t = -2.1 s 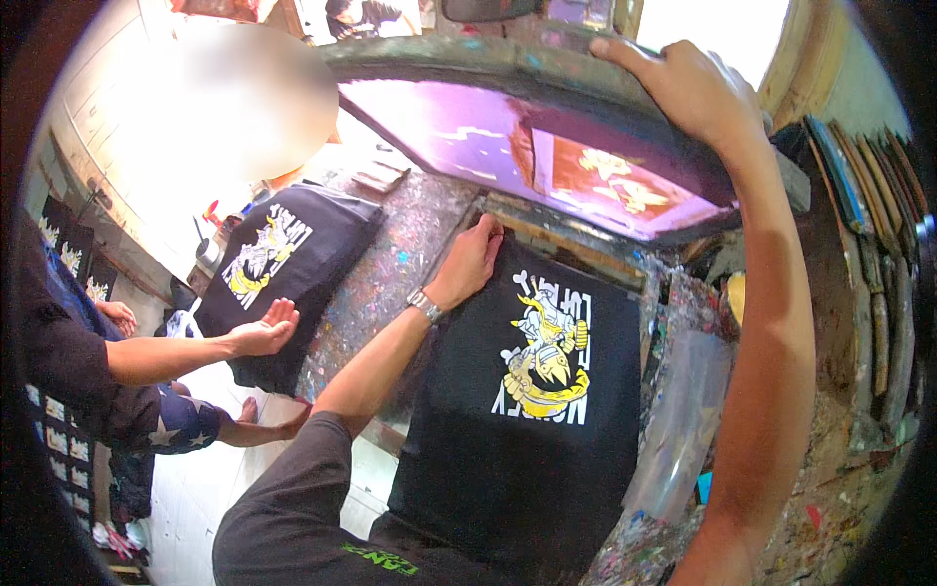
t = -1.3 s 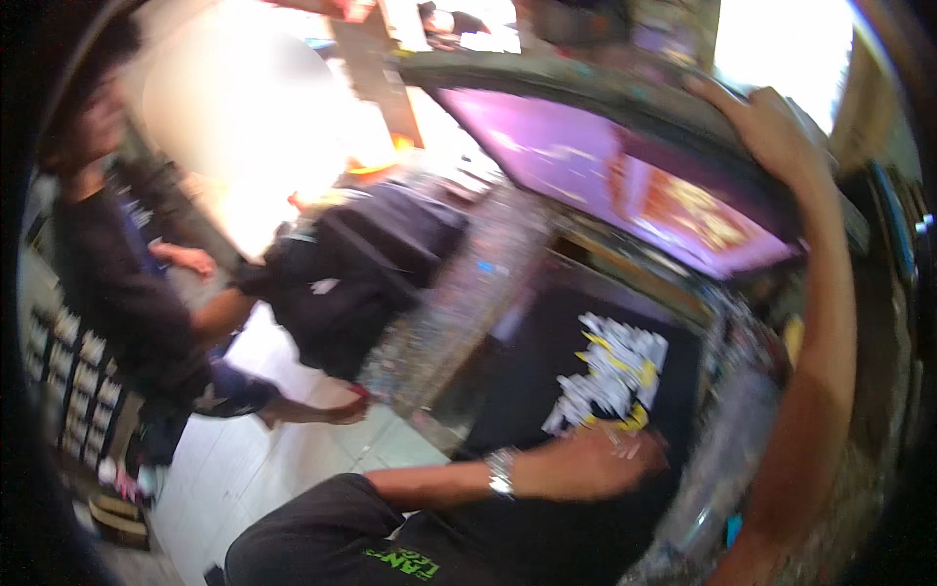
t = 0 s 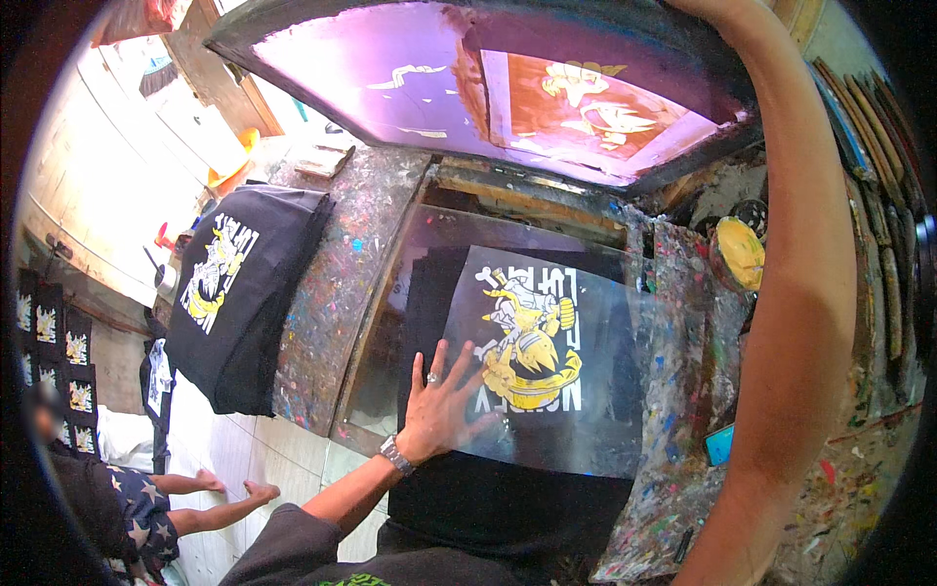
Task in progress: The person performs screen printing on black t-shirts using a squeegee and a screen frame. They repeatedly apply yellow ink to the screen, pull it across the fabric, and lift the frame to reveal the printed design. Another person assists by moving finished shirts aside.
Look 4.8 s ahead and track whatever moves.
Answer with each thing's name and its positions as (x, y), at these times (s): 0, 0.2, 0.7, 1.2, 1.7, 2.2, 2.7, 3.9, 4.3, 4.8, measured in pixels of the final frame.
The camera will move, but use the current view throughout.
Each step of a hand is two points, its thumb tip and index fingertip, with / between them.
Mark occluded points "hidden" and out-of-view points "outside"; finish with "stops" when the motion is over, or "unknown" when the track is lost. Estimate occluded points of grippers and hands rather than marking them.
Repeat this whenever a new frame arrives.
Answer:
wooden screen frame with purple mesh: (490, 85) (488, 91) (482, 92) (493, 88) (481, 87) (469, 94) (491, 91) (491, 96) (449, 283) (459, 300)
ink-stained squeegee: hidden hidden hidden hidden hidden hidden hidden hidden (493, 383) (523, 388)
clear plastic film with yellow print: (545, 362) (546, 362) (539, 361) (549, 360) (540, 359) (534, 362) (541, 361) (577, 366) (682, 386) (682, 386)
black printed t-shirt: (515, 410) (516, 407) (519, 406) (524, 405) (520, 400) (509, 407) (517, 403) (487, 493) stops
left hand: (491, 416)/(483, 366) (493, 450)/(491, 396) (508, 492)/(506, 436) (491, 379)/(502, 335) (504, 340)/(510, 294) (477, 506)/(487, 459) (469, 488)/(482, 443) (535, 438)/(536, 403) (363, 387)/(368, 361) (416, 431)/(402, 405)
right hand: outside outside outside outside outside outside outside outside (496, 408)/(545, 388) (504, 398)/(523, 383)

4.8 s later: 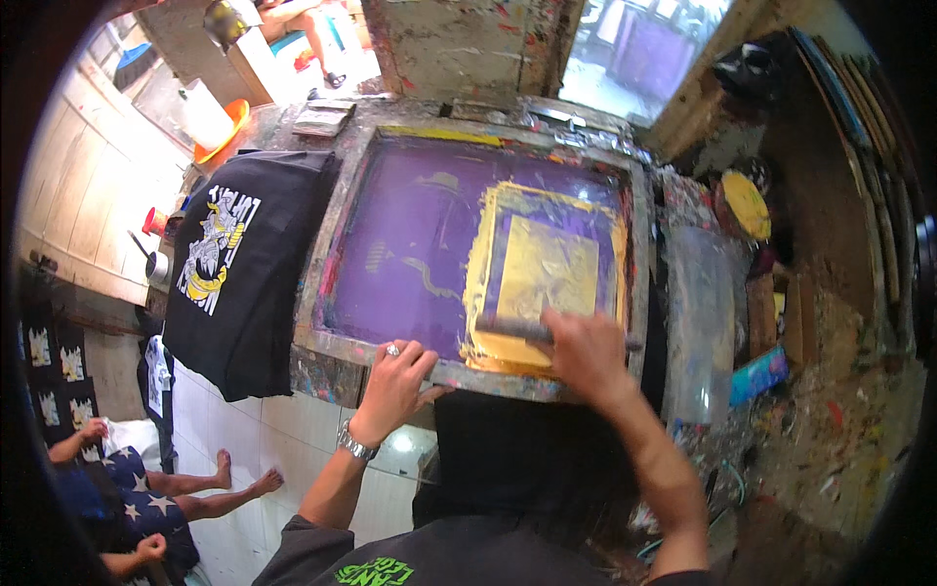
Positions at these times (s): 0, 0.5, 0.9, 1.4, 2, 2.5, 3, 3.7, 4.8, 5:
wooden screen frame with purple mesh: (476, 252) (474, 252) (477, 250) (477, 250) (477, 250) (481, 239) (504, 85) (498, 55) (507, 46) (498, 47)
ink-stained squeegee: (556, 334) (543, 292) (555, 299) (566, 182) (542, 352) (539, 358) (598, 1) outside hidden hidden
clear plastic film with yellow print: (700, 322) (700, 322) (700, 322) (700, 322) (700, 322) (700, 322) (700, 322) (700, 322) (583, 314) (569, 306)
black printed t-shirt: (527, 447) (527, 447) (527, 447) (527, 447) (527, 447) (527, 447) (555, 370) (572, 334) hidden hidden
black printed t-shirt: hidden hidden hidden hidden hidden hidden hidden (644, 261) (545, 365) (541, 357)
left hand: (449, 389)/(432, 363) (446, 386)/(430, 357) (464, 368)/(443, 333) (539, 189)/(523, 170) (516, 361)/(498, 331) (422, 377)/(400, 344) (510, 198)/(516, 173) (311, 132)/(328, 126) (523, 368)/(521, 323) (514, 372)/(509, 329)
right hand: (538, 345)/(556, 329) (537, 295)/(536, 293) (548, 308)/(554, 297) (597, 204)/(614, 187) (584, 370)/(606, 353) (515, 382)/(558, 364) (623, 7)/(698, 38) outside outside outside

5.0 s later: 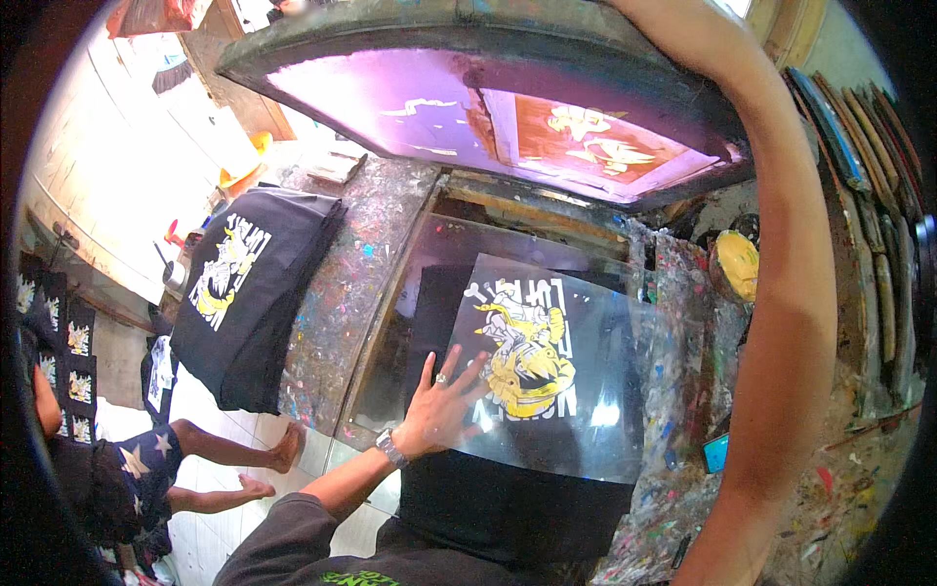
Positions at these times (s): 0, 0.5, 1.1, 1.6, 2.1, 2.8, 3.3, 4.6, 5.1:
wooden screen frame with purple mesh: (495, 110) (503, 105) (499, 108) (495, 106) (506, 110) (495, 119) (459, 307) stops
ink-stained squeegee: hidden hidden hidden hidden hidden hidden (504, 419) (525, 355) (546, 279)
clear plastic film with yellow print: (549, 366) (559, 367) (552, 369) (547, 369) (542, 369) (598, 367) (675, 380) stops
black printed t-shirt: (515, 413) (525, 414) (520, 417) (519, 416) (512, 416) (492, 498) stops
left hand: (488, 424)/(488, 383) (506, 419)/(506, 373) (499, 419)/(502, 374) (491, 415)/(491, 370) (446, 445)/(457, 392) (577, 460)/(594, 437) (418, 430)/(406, 405) (479, 354)/(477, 334) (513, 284)/(500, 261)
right hand: outside/(618, 8) outside outside/(638, 5) outside outside/(633, 5) outside/(653, 19) (486, 444)/(512, 423) (558, 368)/(582, 358) (570, 297)/(593, 282)

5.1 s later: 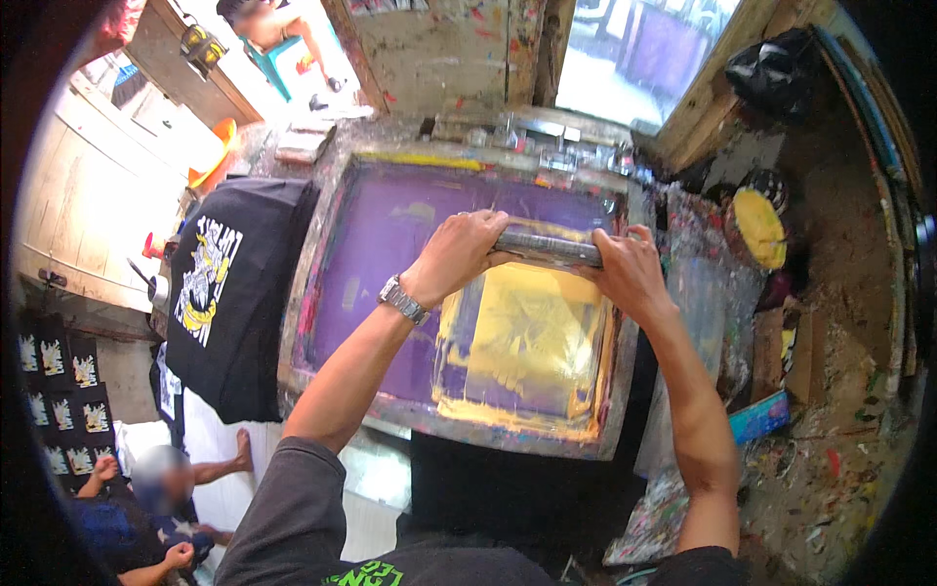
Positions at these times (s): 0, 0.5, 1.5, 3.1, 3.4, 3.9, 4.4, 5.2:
wooden screen frame with purple mesh: (461, 290) (461, 290) (468, 94) (457, 76) (477, 59) (472, 54) (482, 56) (485, 54)
ink-stained squeegee: (548, 248) (524, 395) outside outside hidden hidden hidden hidden
clear plastic film with yellow print: (697, 330) (697, 330) (697, 330) (686, 369) (588, 348) (562, 342) stops
left hand: (511, 257)/(494, 231) (483, 414)/(474, 371) (459, 231)/(457, 213) (662, 499)/(691, 473) (521, 399)/(513, 357) (515, 390)/(506, 339) (516, 390)/(506, 339) (477, 404)/(474, 346)
right hand: (576, 265)/(601, 248) (562, 414)/(586, 399) outside/(691, 25) outside outside outside outside outside

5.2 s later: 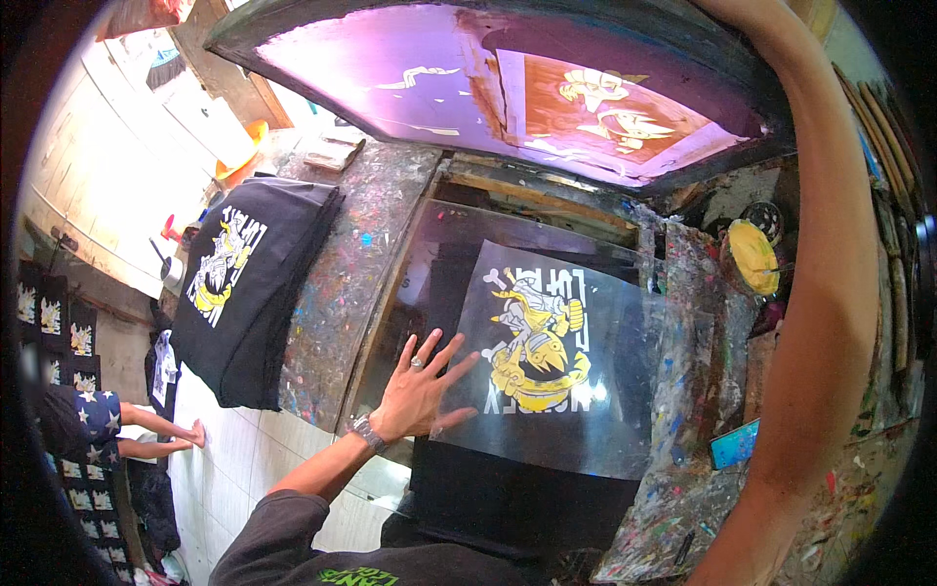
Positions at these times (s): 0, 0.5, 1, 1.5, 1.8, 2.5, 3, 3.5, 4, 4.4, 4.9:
wooden screen frame with purple mesh: (505, 88) (496, 91) (461, 133) (455, 296) (457, 299) (452, 296) (453, 303) (448, 294) (463, 303) (457, 300) (488, 170)
ink-stained squeegee: hidden hidden (558, 20) (518, 408) (530, 403) (534, 346) (579, 275) (554, 273) (539, 358) (519, 407) (552, 96)
clear plastic film with yellow print: (553, 360) (545, 359) (673, 377) stops
black printed t-shirt: (527, 407) (522, 406) (491, 495) stops
left hand: (472, 412)/(474, 356) (451, 390)/(457, 340) (518, 359)/(515, 297) (418, 425)/(399, 399) (421, 423)/(405, 397) (424, 424)/(407, 398) (416, 433)/(405, 402) (422, 423)/(407, 394) (409, 434)/(399, 404) (413, 419)/(397, 390) (377, 230)/(362, 208)
right hand: outside outside (579, 22)/(661, 61) (497, 424)/(514, 397) (509, 409)/(529, 402) (513, 368)/(532, 337) (551, 280)/(585, 271) (533, 277)/(566, 260) (509, 366)/(539, 354) (494, 414)/(527, 398) (527, 123)/(647, 132)

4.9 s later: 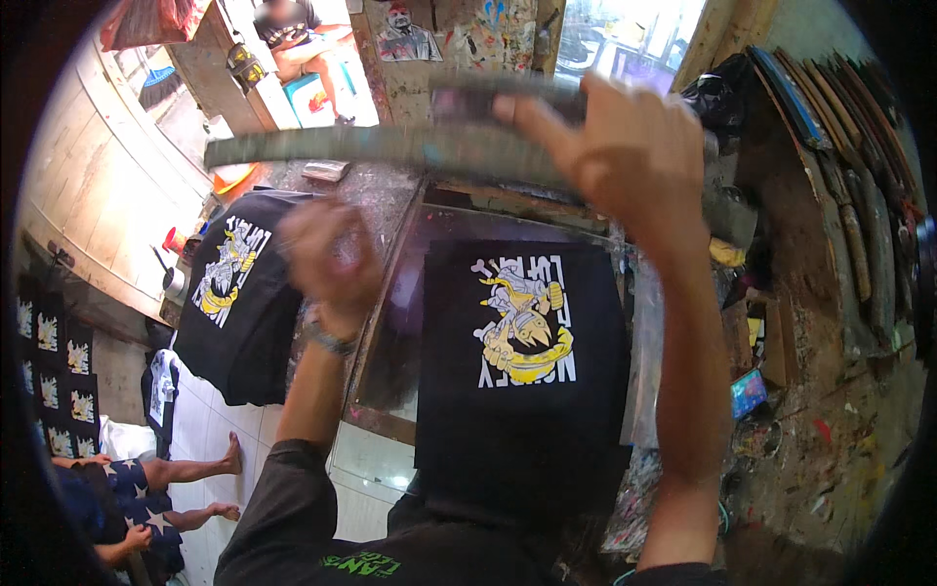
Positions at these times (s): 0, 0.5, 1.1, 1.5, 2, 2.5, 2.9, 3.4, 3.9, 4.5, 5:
wooden screen frame with purple mesh: (476, 158) (501, 96) (457, 97) (456, 105) (473, 106) (482, 97) (478, 96) (476, 97) (472, 101) (449, 104) (547, 98)
ink-stained squeegee: (520, 103) outside hidden hidden hidden hidden hidden hidden hidden hidden hidden
clear plastic film with yellow print: (641, 359) (641, 359) (641, 359) (641, 359) (645, 345) (541, 340) (542, 339) (539, 337) (533, 340) (512, 342) hidden
black printed t-shirt: (520, 378) (517, 384) (440, 348) (244, 301) (118, 326) hidden hidden hidden hidden hidden hidden
black printed t-shirt: hidden hidden (515, 377) (515, 377) (515, 377) (518, 380) (517, 379) (512, 377) (507, 378) (486, 385) (455, 390)
left hand: (387, 215)/(376, 195) (441, 260)/(439, 252) (333, 193)/(328, 189) (143, 313)/(135, 307) (622, 457)/(643, 416) (502, 389)/(495, 347) (492, 394)/(484, 351) (489, 392)/(485, 347) (485, 391)/(482, 345) (433, 400)/(434, 360) (436, 224)/(417, 170)
right hand: (502, 122)/(593, 124) (511, 6)/(590, 29) (550, 15)/(533, 6) (573, 7)/(613, 17) (543, 8)/(582, 16) outside/(569, 1) outside/(576, 5) outside/(585, 6) outside outside (522, 180)/(563, 143)

